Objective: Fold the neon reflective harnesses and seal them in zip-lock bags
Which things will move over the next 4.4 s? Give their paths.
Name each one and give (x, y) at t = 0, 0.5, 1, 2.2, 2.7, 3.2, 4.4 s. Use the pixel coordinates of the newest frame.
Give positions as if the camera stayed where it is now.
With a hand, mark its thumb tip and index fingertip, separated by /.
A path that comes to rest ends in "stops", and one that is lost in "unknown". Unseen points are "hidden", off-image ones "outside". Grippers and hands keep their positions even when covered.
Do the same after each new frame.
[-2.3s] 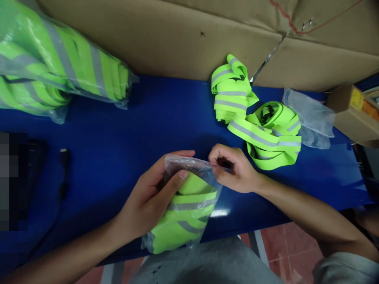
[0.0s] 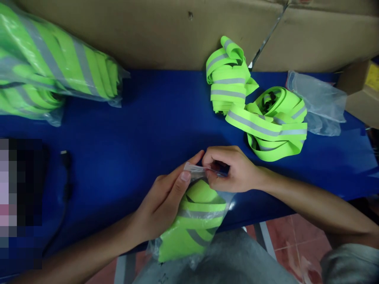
zip-lock bag with folded neon harness: (192, 217) (192, 219) (193, 219) (105, 75) stops
neon reflective harness with black buckle: (228, 78) (228, 78) (228, 78) (228, 78) (228, 78) (233, 81) (204, 215)
left hand: (189, 171)/(203, 159) (190, 167)/(192, 168) (193, 168)/(193, 169) unknown
right hand: (207, 174)/(213, 176) (208, 176)/(210, 176) (206, 175)/(208, 175) (211, 150)/(205, 142) (225, 125)/(223, 104) (258, 110)/(256, 100) (209, 190)/(197, 176)

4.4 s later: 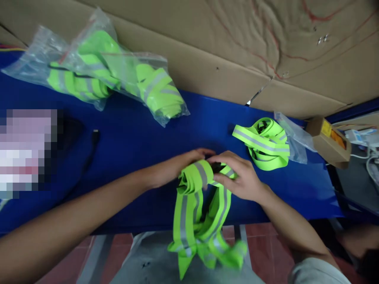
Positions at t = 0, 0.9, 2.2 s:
neon reflective harness with black buckle: (203, 201) (211, 171) (206, 188)
left hand: (208, 156)/(216, 160) (197, 130)/(202, 130) (202, 164)/(207, 153)
right hand: (211, 180)/(205, 166) (221, 159)/(222, 148) (222, 156)/(213, 155)

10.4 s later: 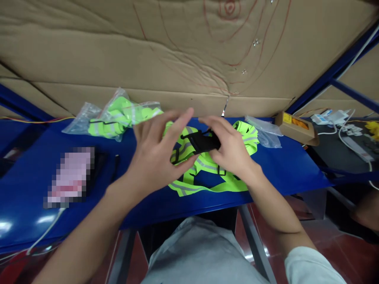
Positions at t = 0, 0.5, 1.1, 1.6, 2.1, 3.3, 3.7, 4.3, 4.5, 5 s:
neon reflective harness with black buckle: (201, 160) (203, 150) (199, 151) (200, 147) (202, 144) (199, 147) (198, 141) (200, 143) (201, 139) (197, 128)
left hand: (196, 151)/(194, 113) (198, 101)/(189, 77) (190, 114)/(198, 103) (199, 109)/(196, 82) unknown
right hand: (213, 147)/(195, 122) (212, 101)/(205, 80) (206, 104)/(205, 73) (208, 98)/(209, 57) (223, 73)/(213, 70) (222, 82)/(214, 51) (203, 89)/(205, 71) (216, 77)/(207, 57) (220, 89)/(214, 43) (194, 80)/(197, 56)

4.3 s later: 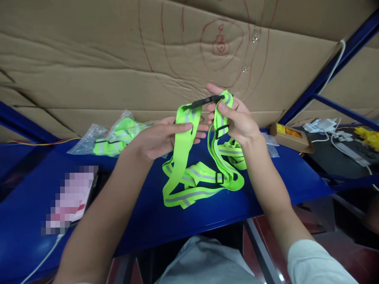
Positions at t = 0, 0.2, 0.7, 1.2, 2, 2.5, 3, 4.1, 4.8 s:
neon reflective harness with black buckle: (203, 158) (204, 154) (200, 145) (199, 148) (198, 151) (208, 150) (194, 147) (195, 136) (206, 130)
left hand: (198, 125)/(203, 122) (201, 121)/(202, 123) (201, 116)/(201, 110) (198, 126)/(202, 124) (206, 136)/(207, 125) (223, 152)/(225, 152) (184, 112)/(201, 109) (199, 126)/(204, 120) (202, 126)/(212, 128)
right hand: (215, 103)/(206, 86) (219, 113)/(211, 77) (197, 107)/(198, 86) (202, 102)/(198, 91) (203, 127)/(201, 110) (217, 121)/(213, 119) (199, 122)/(182, 112) (204, 133)/(186, 120) (202, 125)/(203, 112)

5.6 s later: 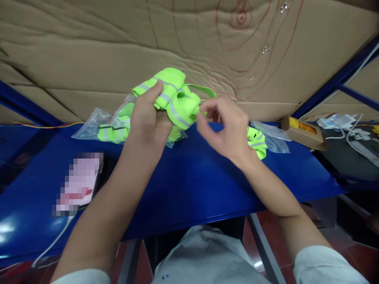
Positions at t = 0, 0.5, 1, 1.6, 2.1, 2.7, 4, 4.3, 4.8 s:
neon reflective harness with black buckle: (172, 96) (159, 84) (145, 73) (153, 68) (148, 78) (165, 86) (205, 118) (208, 116) (211, 109)
right hand: (201, 115)/(200, 114) (194, 118)/(187, 101) (194, 114)/(189, 118) (193, 105)/(196, 107) (200, 124)/(189, 129) (210, 121)/(197, 106) (205, 119)/(208, 97) (202, 113)/(208, 97) (215, 108)/(206, 100)

